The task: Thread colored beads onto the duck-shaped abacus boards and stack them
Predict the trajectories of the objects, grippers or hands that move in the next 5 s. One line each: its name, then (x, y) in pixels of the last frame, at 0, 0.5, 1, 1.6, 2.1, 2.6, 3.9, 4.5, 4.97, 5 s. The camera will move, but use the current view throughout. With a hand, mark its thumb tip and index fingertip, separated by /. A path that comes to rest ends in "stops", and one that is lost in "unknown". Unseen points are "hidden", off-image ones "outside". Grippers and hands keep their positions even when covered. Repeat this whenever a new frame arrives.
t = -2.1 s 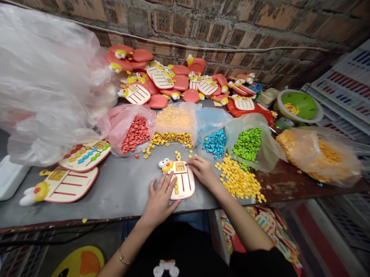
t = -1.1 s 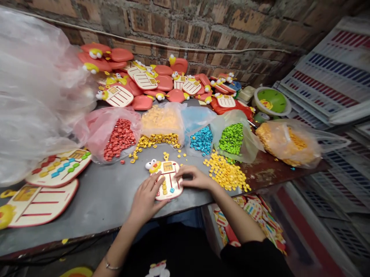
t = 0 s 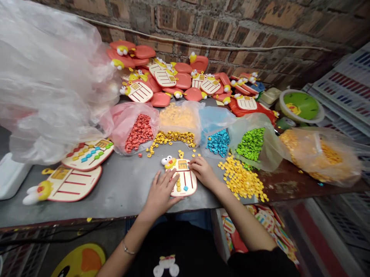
blue bead: (192, 172) (186, 184) stops
right hand: (190, 167)/(188, 171) (192, 179)/(190, 178) (213, 152)/(209, 152) (192, 163)/(190, 163) (187, 172)/(183, 171) (210, 156)/(208, 156) (214, 159)/(210, 159) (259, 171)/(258, 164) (260, 171)/(257, 167) (259, 171)/(256, 167)

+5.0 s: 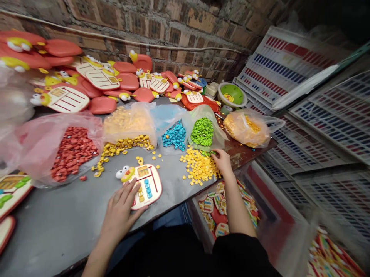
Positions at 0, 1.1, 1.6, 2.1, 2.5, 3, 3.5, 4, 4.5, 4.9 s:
green bead: hidden (150, 166) (156, 191) stops
green bead: hidden hidden hidden (146, 169) (152, 185) stops
right hand: (212, 154)/(210, 151) (152, 166)/(148, 166) (156, 164)/(154, 164) (150, 171)/(148, 173) (156, 165)/(151, 168) (171, 167)/(169, 169) (211, 152)/(211, 154) (152, 167)/(149, 170) (157, 157)/(153, 158) (154, 158)/(152, 160)

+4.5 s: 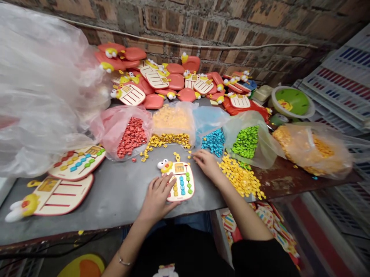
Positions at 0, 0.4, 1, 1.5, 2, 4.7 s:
right hand: (195, 157)/(190, 157) (190, 157)/(187, 159) (185, 165)/(186, 168) (186, 170)/(183, 164) (186, 170)/(183, 165) (168, 87)/(168, 83)

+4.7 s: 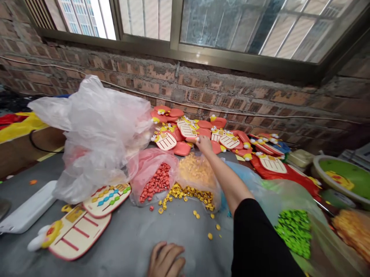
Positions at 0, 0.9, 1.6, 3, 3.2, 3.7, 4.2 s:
duck-shaped abacus board: (193, 140) (184, 255) (187, 253) (185, 255) (186, 252) (187, 251) (187, 254)
red bead: hidden hidden (197, 221) (174, 273) stops
red bead: hidden hidden hidden hidden (167, 203) (197, 221) (191, 237)
right hand: (199, 141)/(199, 138) (165, 189)/(164, 189) (197, 222)/(194, 223) (148, 207)/(144, 210) (168, 206)/(165, 208) (196, 226)/(194, 230) (192, 240)/(188, 234)

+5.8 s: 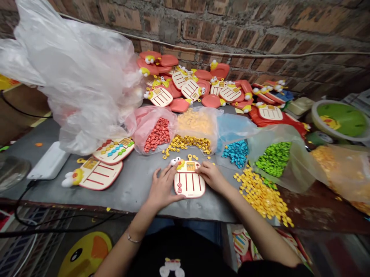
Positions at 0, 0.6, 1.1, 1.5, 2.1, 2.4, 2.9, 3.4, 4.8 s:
yellow bead: hidden hidden hidden hidden hidden hidden hidden (200, 164) (188, 175)
left hand: (185, 196)/(181, 165) (185, 200)/(181, 168) (185, 200)/(183, 177) (185, 199)/(182, 182) (185, 199)/(183, 171) (185, 200)/(182, 167) (186, 200)/(183, 176) (184, 198)/(186, 173) (184, 200)/(186, 172)
right hand: (197, 170)/(195, 174) (180, 175)/(177, 171) (159, 140)/(159, 141) (194, 158)/(193, 161) (200, 175)/(198, 174) (183, 174)/(182, 172) (178, 152)/(176, 149) (200, 163)/(198, 164) (189, 174)/(187, 169)

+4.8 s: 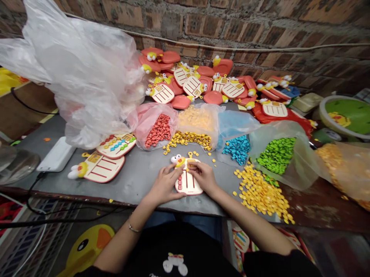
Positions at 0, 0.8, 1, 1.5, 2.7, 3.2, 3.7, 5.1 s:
yellow bead: (188, 170) hidden hidden hidden (186, 188) stops
left hand: (184, 194)/(186, 167) (184, 194)/(186, 180) (184, 193)/(186, 181) (184, 191)/(186, 182) (186, 195)/(187, 168) (185, 195)/(187, 182) (185, 198)/(187, 173) (186, 197)/(184, 168)
right hand: (189, 169)/(188, 165) (165, 148)/(162, 148) (174, 149)/(171, 150) (197, 161)/(196, 163) (189, 170)/(188, 170) (175, 143)/(173, 145) (204, 162)/(201, 163) (195, 156)/(194, 154)

